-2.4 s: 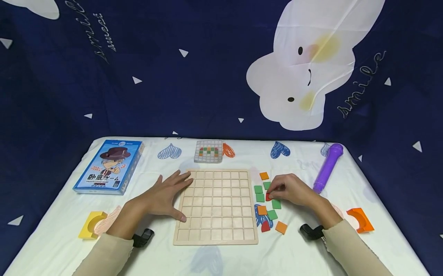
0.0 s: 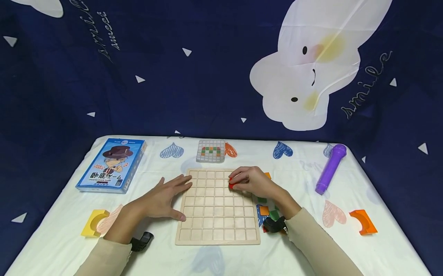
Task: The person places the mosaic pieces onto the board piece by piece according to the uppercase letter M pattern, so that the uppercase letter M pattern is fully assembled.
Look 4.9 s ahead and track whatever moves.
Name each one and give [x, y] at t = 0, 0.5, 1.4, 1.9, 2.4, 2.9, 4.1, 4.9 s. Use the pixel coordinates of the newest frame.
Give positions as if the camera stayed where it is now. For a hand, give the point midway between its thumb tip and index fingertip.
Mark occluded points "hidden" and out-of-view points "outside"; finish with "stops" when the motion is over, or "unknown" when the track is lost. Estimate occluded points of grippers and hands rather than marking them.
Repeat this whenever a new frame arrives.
red quarter-circle mosaic tile: [232, 186] [215, 186] [202, 192] stops
right hand: [226, 187] [210, 188] [197, 195] [196, 195] [195, 196] [195, 195] [232, 182] [263, 184]

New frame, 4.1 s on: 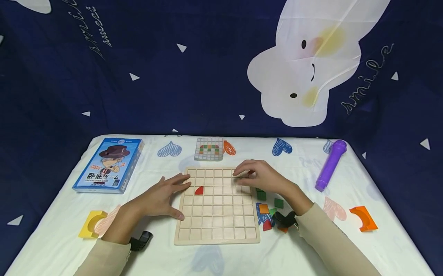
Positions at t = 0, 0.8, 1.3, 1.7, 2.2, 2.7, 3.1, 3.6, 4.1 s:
green square mosaic tile: [269, 183] [269, 183] [269, 184] [269, 185] [265, 178] [245, 178] [227, 184] [215, 187] [209, 191]
right hand: [230, 181] [262, 182] [264, 187] [264, 187] [260, 180] [240, 181] [222, 187] [210, 190] [202, 195]

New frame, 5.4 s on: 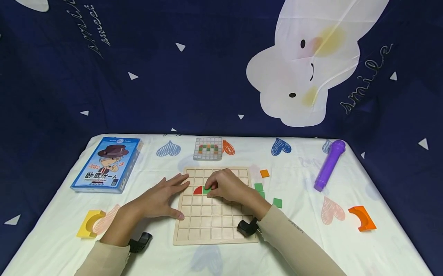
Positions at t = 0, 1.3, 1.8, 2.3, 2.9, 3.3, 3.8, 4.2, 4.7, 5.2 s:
orange square mosaic tile: [264, 173] [264, 173] [264, 173] [264, 173] [265, 174] [265, 174] [265, 175] [265, 174] [259, 174] [241, 180]
right hand: [201, 195] [211, 192] [243, 178] [258, 173] [258, 177] [258, 177] [259, 176] [259, 176] [254, 175] [235, 182]

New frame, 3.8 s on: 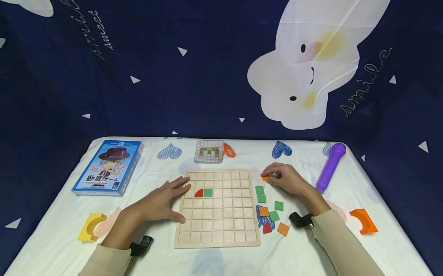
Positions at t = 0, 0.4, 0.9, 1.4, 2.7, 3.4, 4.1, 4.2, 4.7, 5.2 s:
orange square mosaic tile: [266, 177] [266, 177] [260, 176] [242, 183] [218, 193] stops
right hand: [260, 179] [260, 178] [254, 177] [236, 185] [212, 196] [212, 196] [212, 196] [212, 197] [221, 192] [244, 185]

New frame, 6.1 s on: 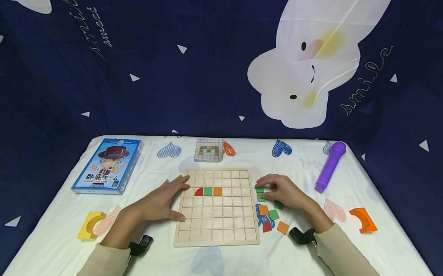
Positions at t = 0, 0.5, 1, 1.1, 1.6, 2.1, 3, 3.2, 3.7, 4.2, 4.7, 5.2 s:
green square mosaic tile: [260, 189] [260, 189] [261, 190] [261, 190] [258, 188] [246, 188] [229, 191] stops
right hand: [254, 193] [254, 194] [254, 194] [254, 194] [253, 190] [241, 190] [223, 194] [222, 195] [220, 195] [220, 196] [220, 196] [225, 193]

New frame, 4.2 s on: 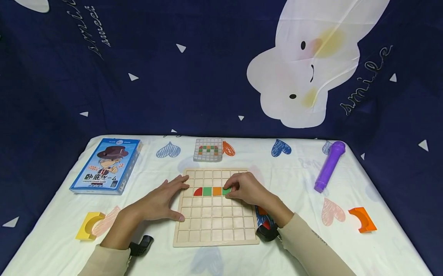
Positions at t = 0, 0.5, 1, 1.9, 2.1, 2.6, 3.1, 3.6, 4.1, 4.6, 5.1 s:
red quarter-circle mosaic tile: [267, 225] [267, 225] [267, 225] [267, 225] [267, 225] [267, 225] [266, 226] [267, 216] [260, 203] [246, 191] [239, 192]
right hand: [220, 195] [220, 196] [224, 193] [258, 215] [260, 224] [261, 232] [261, 231] [262, 222] [254, 210] [241, 198] [232, 194]

